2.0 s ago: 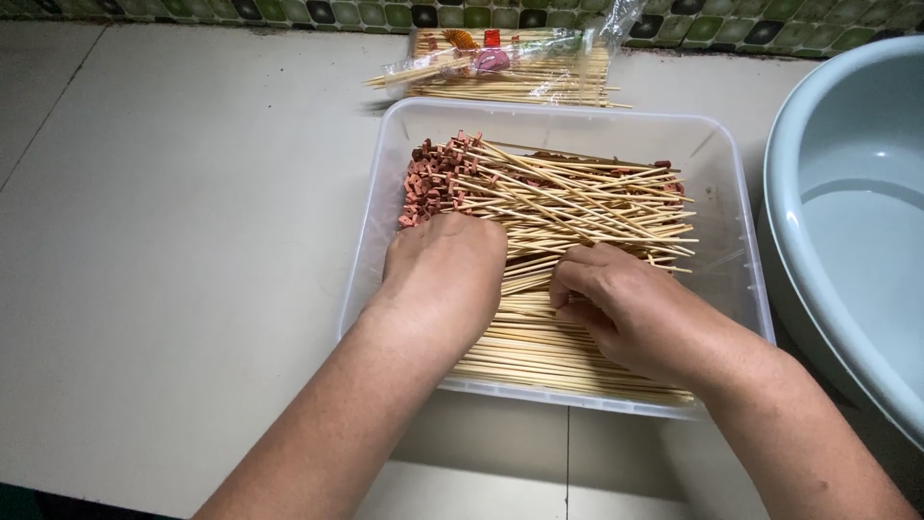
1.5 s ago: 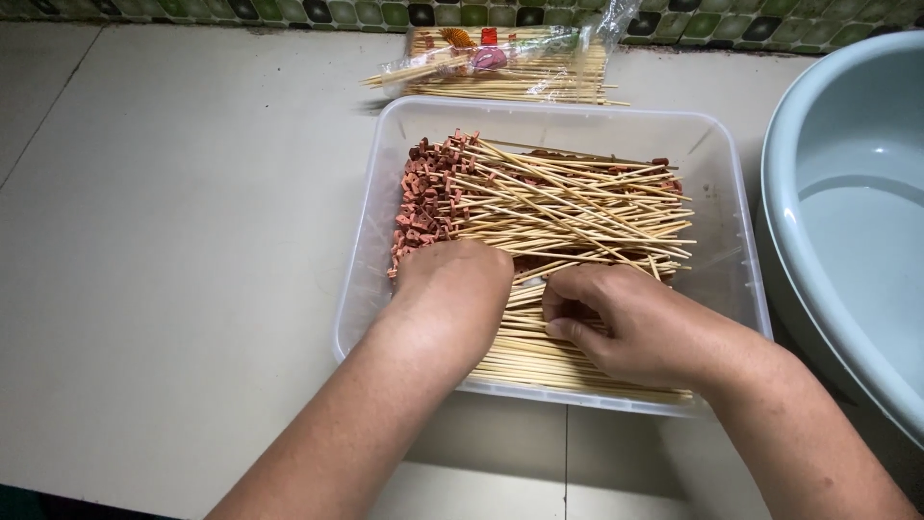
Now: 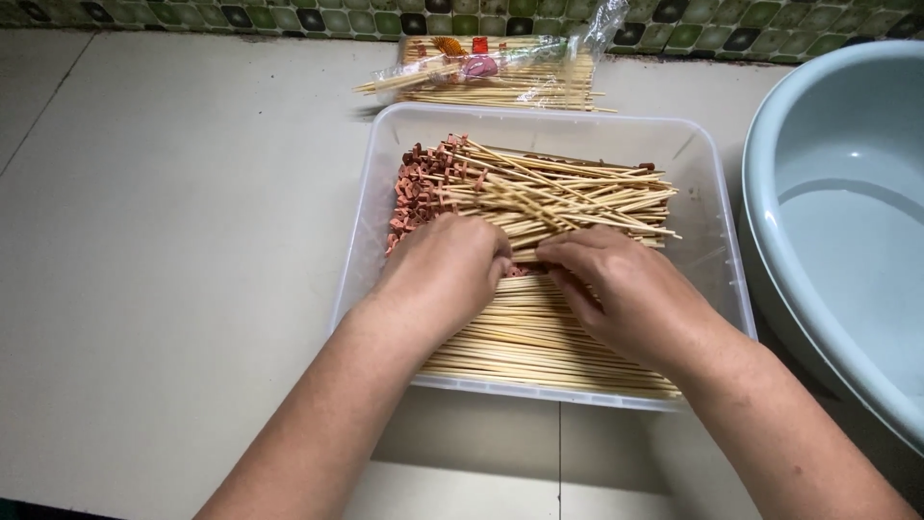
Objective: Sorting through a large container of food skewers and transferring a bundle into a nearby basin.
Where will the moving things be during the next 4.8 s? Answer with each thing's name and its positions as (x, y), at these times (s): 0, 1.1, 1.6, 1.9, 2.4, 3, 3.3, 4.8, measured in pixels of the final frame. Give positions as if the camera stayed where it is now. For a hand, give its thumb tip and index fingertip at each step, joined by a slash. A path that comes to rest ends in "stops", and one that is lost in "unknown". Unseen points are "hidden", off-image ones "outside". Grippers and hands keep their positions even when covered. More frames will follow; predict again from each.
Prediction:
pile of bamboo skewers with red tips: (528, 196) (528, 177) (524, 191) (529, 197) stops
bamboo skewer: hidden hidden hidden hidden hidden hidden (541, 282) (539, 207)
left hand: (499, 266)/(494, 279) (461, 248)/(485, 235) (483, 262)/(491, 262) (479, 257)/(500, 262) (483, 268)/(490, 276) (497, 279)/(490, 282) (497, 242)/(496, 240) (439, 145)/(444, 140)
right hand: (566, 284)/(546, 258) (594, 274)/(572, 231) (555, 307)/(546, 287) (548, 331)/(550, 321) (555, 325)/(548, 319) (568, 298)/(552, 296) (565, 292)/(554, 286) (586, 268)/(545, 203)

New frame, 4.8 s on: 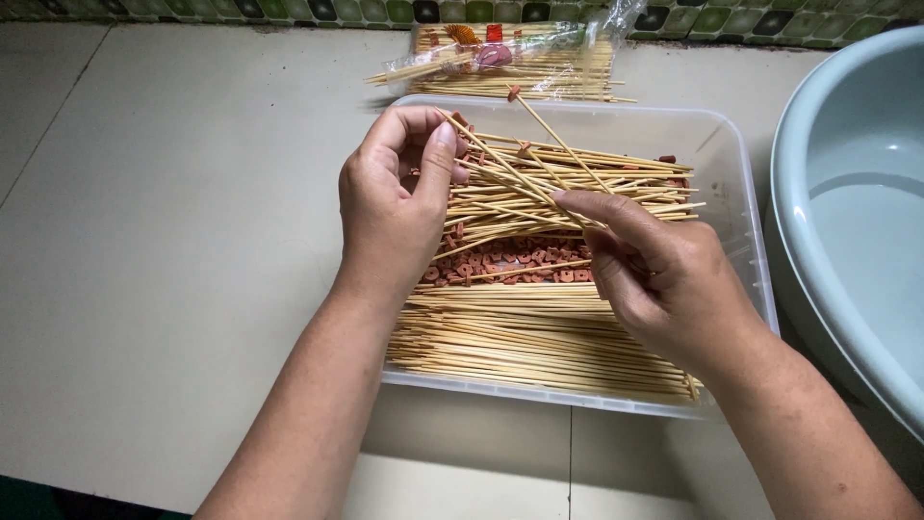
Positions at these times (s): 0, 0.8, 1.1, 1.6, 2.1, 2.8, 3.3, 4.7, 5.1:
small red ring piece: hidden (446, 116) (445, 117) (441, 116) (442, 117) (453, 131) (463, 140) hidden hidden
left hand: (451, 139)/(456, 133) (439, 133)/(445, 127) (438, 134)/(444, 128) (434, 132)/(439, 126) (435, 131)/(438, 128) (443, 152)/(447, 115) (441, 157)/(460, 127) (487, 182)/(497, 138) (511, 278)/(514, 291)
right hand: (603, 267)/(560, 200) (602, 264)/(561, 202) (601, 268)/(559, 202) (605, 265)/(561, 204) (607, 264)/(560, 205) (611, 259)/(566, 206) (609, 258)/(567, 203) (559, 301)/(536, 280) (558, 344)/(551, 336)

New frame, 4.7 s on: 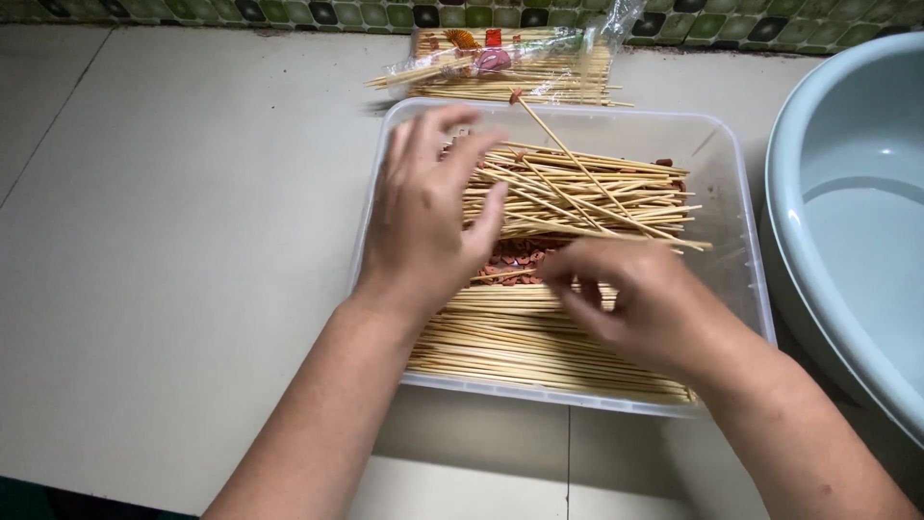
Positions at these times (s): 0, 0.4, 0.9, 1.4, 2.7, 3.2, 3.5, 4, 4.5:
left hand: (489, 181)/(499, 137) (513, 276)/(516, 289) (503, 280)/(510, 275) (498, 279)/(513, 269) (499, 279)/(512, 273) (505, 294)/(508, 275) (486, 296)/(517, 260) (500, 273)/(524, 235) (477, 199)/(484, 174)
right hand: (561, 298)/(538, 278) (559, 342)/(552, 333) (563, 333)/(557, 327) (564, 332)/(560, 329) (563, 333)/(561, 329) (562, 334)/(561, 330) (561, 335)/(562, 331) (564, 335)/(561, 329) (571, 281)/(561, 282)

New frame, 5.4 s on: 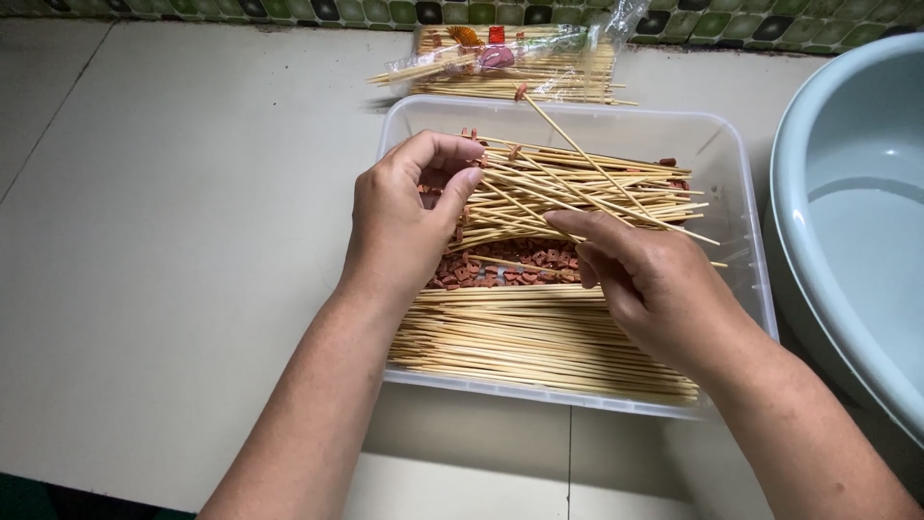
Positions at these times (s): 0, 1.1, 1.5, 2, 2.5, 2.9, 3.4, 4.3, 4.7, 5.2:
bamboo skewer: (572, 240) (589, 233) (581, 237) (553, 196) (555, 189) (555, 182) (564, 182) hidden hidden hidden
small red ring piece: (475, 163) (495, 167) (481, 156) (422, 119) (425, 122) (425, 123) (443, 128) hidden hidden hidden
left hand: (470, 178)/(476, 164) (483, 187)/(496, 148) (479, 174)/(478, 142) (420, 127)/(411, 102) (428, 132)/(419, 108) (440, 142)/(423, 104) (440, 162)/(438, 107) (518, 310)/(527, 299) (510, 283)/(519, 289) (507, 278)/(517, 275)
right hand: (603, 275)/(547, 216) (609, 268)/(557, 202) (591, 273)/(556, 209) (593, 234)/(588, 210) (617, 218)/(603, 204) (627, 217)/(608, 190) (625, 231)/(597, 194) (551, 348)/(550, 331) (560, 349)/(554, 341) (570, 348)/(561, 338)

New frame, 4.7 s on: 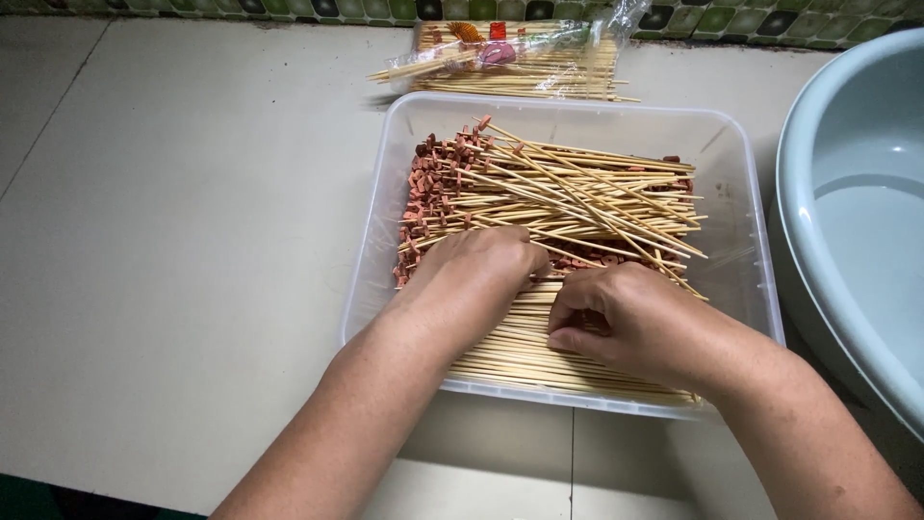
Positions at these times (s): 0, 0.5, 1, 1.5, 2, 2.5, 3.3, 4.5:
left hand: (514, 283)/(523, 289) (511, 278)/(521, 275) (506, 274)/(513, 267) (505, 275)/(513, 265) (522, 277)/(532, 272) (513, 278)/(527, 279) (521, 288)/(539, 270) (516, 279)/(525, 283)
right hand: (564, 349)/(558, 341) (575, 348)/(565, 338) (574, 343)/(566, 337) (584, 330)/(568, 313) (589, 320)/(560, 292) (592, 316)/(563, 293) (609, 304)/(582, 281) (603, 305)/(582, 288)

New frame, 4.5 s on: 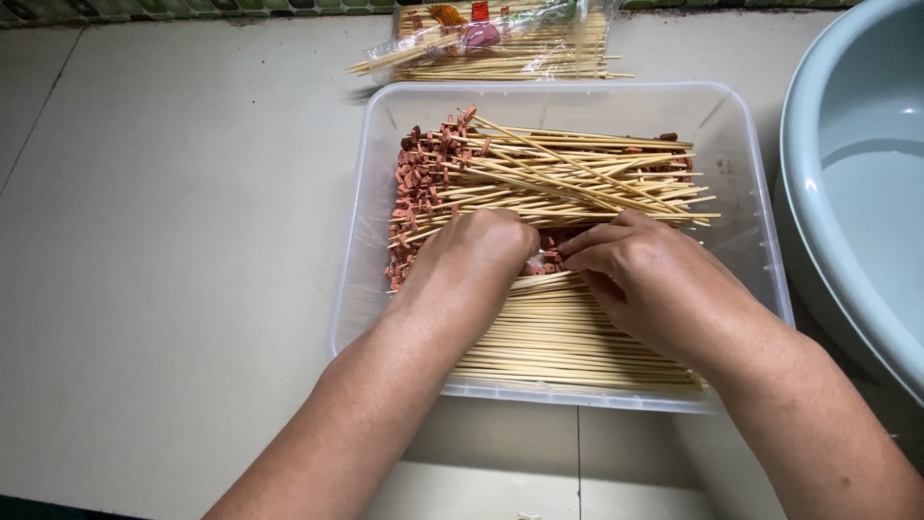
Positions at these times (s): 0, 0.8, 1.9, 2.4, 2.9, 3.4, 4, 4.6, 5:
bamboo skewer: hidden (575, 222) (560, 208) (560, 208) (562, 208) hidden hidden hidden hidden
small red ring piece: hidden hidden (434, 127) (444, 133) (456, 142) (452, 131) hidden hidden hidden
left hand: (508, 267)/(517, 271) (433, 140)/(421, 100) (432, 137)/(436, 110) (439, 142)/(441, 119) (461, 155)/(461, 119) (453, 156)/(442, 103) (519, 271)/(526, 265) (510, 278)/(523, 267) (504, 269)/(514, 274)
right hand: (598, 289)/(575, 273) (590, 247)/(578, 247) (597, 247)/(547, 197) (602, 248)/(548, 198) (593, 239)/(544, 186) (617, 221)/(597, 151) (580, 330)/(571, 317) (582, 326)/(578, 318) (582, 312)/(581, 304)

